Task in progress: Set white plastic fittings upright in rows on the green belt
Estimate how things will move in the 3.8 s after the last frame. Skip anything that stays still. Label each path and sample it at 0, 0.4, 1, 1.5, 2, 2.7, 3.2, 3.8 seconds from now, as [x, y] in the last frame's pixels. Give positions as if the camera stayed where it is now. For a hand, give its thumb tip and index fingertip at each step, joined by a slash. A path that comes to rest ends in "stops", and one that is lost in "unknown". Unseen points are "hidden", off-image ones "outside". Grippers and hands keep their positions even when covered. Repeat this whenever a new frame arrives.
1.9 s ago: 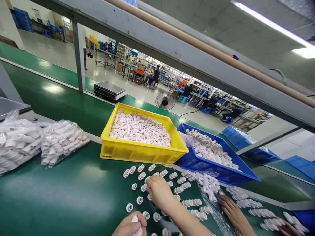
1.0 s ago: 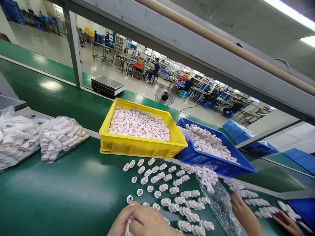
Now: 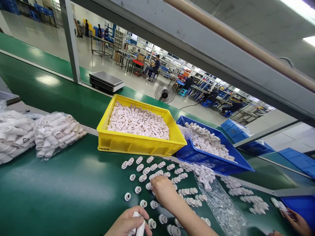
handful of white plastic fittings: [138, 225] [131, 224] [133, 232] [136, 232] outside [127, 235] outside outside
white plastic fitting: hidden [142, 220] [159, 194] [157, 192] [157, 192] [156, 192] hidden hidden
white plastic fitting: hidden hidden [136, 226] [140, 228] [140, 221] [143, 216] [136, 175] [132, 176]
left hand: [144, 215]/[147, 218] [142, 208]/[142, 212] [142, 208]/[148, 221] [146, 223]/[148, 221] [142, 205]/[140, 216] [138, 202]/[139, 211] [142, 205]/[145, 226] [142, 209]/[144, 227]
right hand: [154, 186]/[153, 188] [152, 193]/[152, 191] [165, 200]/[157, 195] [162, 192]/[160, 195] [160, 192]/[157, 192] [146, 225]/[139, 213] [139, 177]/[137, 177] [133, 176]/[136, 177]

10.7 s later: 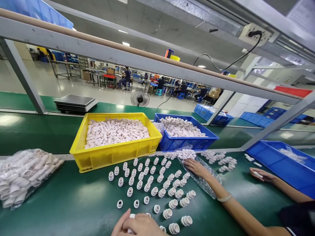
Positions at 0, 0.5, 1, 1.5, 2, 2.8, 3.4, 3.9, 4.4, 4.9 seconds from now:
white plastic fitting: hidden hidden hidden hidden [138, 227] [157, 205] [153, 207] [153, 204] stops
white plastic fitting: hidden hidden hidden hidden hidden hidden outside [144, 234] [147, 235] [135, 201]
right hand: [184, 168]/[178, 170] outside/[127, 227] [151, 198]/[147, 197] [150, 198]/[149, 201] [148, 210]/[142, 206] [164, 204]/[159, 205] [157, 208]/[157, 212] [153, 225]/[146, 217] outside/[149, 235] [140, 201]/[139, 204]

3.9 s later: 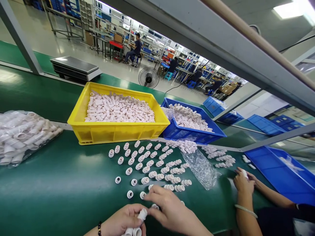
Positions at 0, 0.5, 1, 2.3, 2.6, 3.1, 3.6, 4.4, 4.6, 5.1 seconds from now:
handful of white plastic fittings: [133, 232] [133, 231] [130, 229] [125, 230] [129, 229] [134, 229] [130, 228] [128, 232] [128, 234] [139, 230]
white plastic fitting: [142, 214] [144, 215] [135, 182] stops
white plastic fitting: hidden hidden [139, 218] [142, 206] [138, 192] [130, 193] stops
white plastic fitting: hidden hidden hidden hidden hidden hidden [135, 225] [135, 233] [146, 214] [146, 196]
left hand: [144, 220]/[149, 217] [144, 219]/[149, 224] [140, 222]/[145, 218] [140, 206]/[143, 216] [139, 215]/[143, 218] [143, 219]/[142, 221] [140, 216]/[143, 213] [141, 223]/[143, 220] [142, 210]/[144, 222] outside/[144, 226]
right hand: [152, 208]/[145, 199] [145, 218]/[145, 214] [140, 183]/[138, 185] [147, 209]/[142, 207] [141, 196]/[136, 193] [133, 198]/[134, 198] [135, 229]/[131, 223] outside/[129, 234] [147, 222]/[142, 213] [150, 199]/[149, 198]

